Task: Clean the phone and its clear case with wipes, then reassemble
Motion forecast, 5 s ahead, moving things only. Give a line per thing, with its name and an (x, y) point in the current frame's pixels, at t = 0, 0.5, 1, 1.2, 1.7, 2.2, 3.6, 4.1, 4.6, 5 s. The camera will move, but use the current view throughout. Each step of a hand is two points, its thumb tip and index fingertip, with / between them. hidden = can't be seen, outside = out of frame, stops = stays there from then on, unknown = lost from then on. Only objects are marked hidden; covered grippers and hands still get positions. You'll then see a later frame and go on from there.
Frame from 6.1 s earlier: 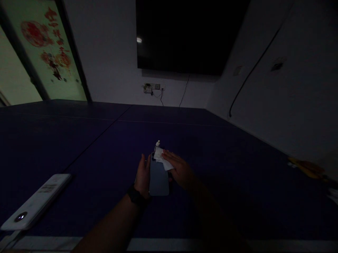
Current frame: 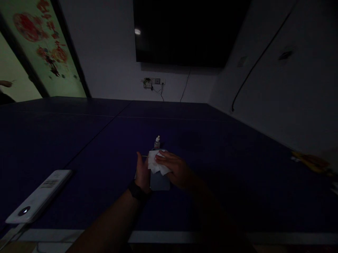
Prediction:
blue smartphone: (160, 174) (158, 168) (157, 166) stops
white wipe: (158, 162) (154, 169) (159, 167) (163, 158) (164, 163) (162, 163) (162, 168) (160, 167) (164, 163) (163, 167)
left hand: (142, 151)/(160, 150) (140, 151)/(156, 148) (139, 151)/(153, 147) (139, 150)/(154, 147) (140, 149)/(154, 147) (137, 149)/(151, 145) (136, 149)/(152, 145) (137, 149)/(152, 146) (138, 149)/(153, 147) (140, 149)/(155, 147)
right hand: (164, 174)/(150, 163) (164, 177)/(148, 168) (168, 175)/(153, 166) (169, 170)/(157, 158) (170, 170)/(158, 164) (166, 173)/(154, 163) (168, 175)/(157, 168) (167, 173)/(156, 165) (171, 173)/(157, 164) (173, 174)/(158, 169)

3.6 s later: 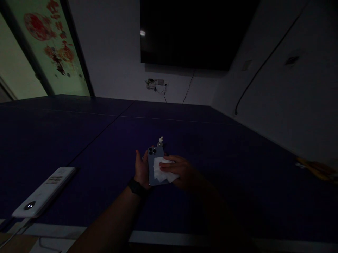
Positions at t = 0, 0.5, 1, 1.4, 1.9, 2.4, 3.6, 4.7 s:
white wipe: (165, 169) (163, 168) (166, 164) (166, 168) (163, 170) (165, 178) (166, 175) (158, 180)
right hand: (171, 177)/(160, 169) (170, 174)/(159, 166) (174, 174)/(160, 165) (176, 176)/(161, 170) (169, 178)/(156, 172) (172, 180)/(160, 176) (173, 179)/(159, 175) (165, 181)/(150, 179)

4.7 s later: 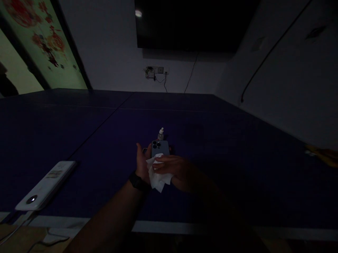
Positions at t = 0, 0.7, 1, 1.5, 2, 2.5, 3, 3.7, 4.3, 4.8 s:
blue smartphone: (161, 159) (159, 156) (159, 157) (157, 157) (157, 157) (160, 158) (167, 163) (170, 164) (172, 167) (172, 167)
white wipe: (159, 172) (157, 180) (158, 181) (171, 168) (165, 171) (179, 165) (178, 168) (180, 164) (178, 166) (182, 159)
left hand: (140, 142)/(159, 140) (137, 142)/(157, 139) (138, 143)/(157, 140) (139, 141)/(157, 139) (138, 142)/(156, 139) (142, 139)/(159, 139) (155, 142)/(164, 141) (163, 152)/(167, 149) (160, 157)/(164, 158) (164, 160)/(166, 158)
right hand: (167, 173)/(151, 171) (164, 180)/(149, 181) (165, 178)/(152, 180) (177, 170)/(167, 171) (175, 174)/(162, 174) (177, 152)/(171, 150) (168, 156)/(172, 162) (172, 156)/(178, 163) (172, 159)/(178, 165) (177, 151)/(180, 156)

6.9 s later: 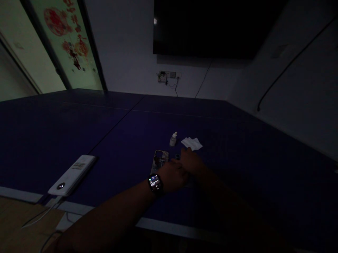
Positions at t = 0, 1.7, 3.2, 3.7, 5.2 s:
blue smartphone: (184, 171) (184, 171) (181, 170) (182, 161) (184, 159)
clear patterned phone case: (159, 162) (184, 148) (182, 168) (184, 158) (188, 159)
left hand: (187, 178)/(185, 177) (187, 190)/(184, 189) (180, 186)/(173, 177) (182, 166)/(180, 158) (185, 171)/(182, 159)
right hand: (173, 159)/(181, 154) (177, 138)/(185, 132) (173, 159)/(182, 149) (181, 143)/(187, 137) (199, 147)/(191, 146)

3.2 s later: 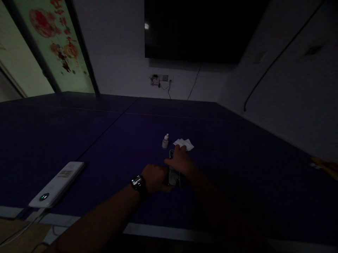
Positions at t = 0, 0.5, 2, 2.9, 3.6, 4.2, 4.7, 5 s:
blue smartphone: (173, 172) (174, 163) (175, 161) (164, 167) (166, 164) (168, 166) (173, 159) (173, 159)
clear patterned phone case: (174, 169) (172, 160) (174, 162) (163, 168) (165, 165) (167, 167) (173, 160) (173, 160)
left hand: (172, 189)/(165, 179) (173, 168)/(171, 160) (176, 173)/(174, 160) (165, 157)/(164, 156) (160, 153)/(165, 151) (165, 156)/(169, 157) (170, 159)/(170, 158) (169, 158)/(168, 155)
right hand: (166, 161)/(174, 151) (171, 145)/(178, 139) (189, 148)/(182, 148) (167, 157)/(166, 158) (171, 152)/(171, 151) (169, 155)/(171, 157) (184, 145)/(182, 148) (187, 144)/(182, 146)

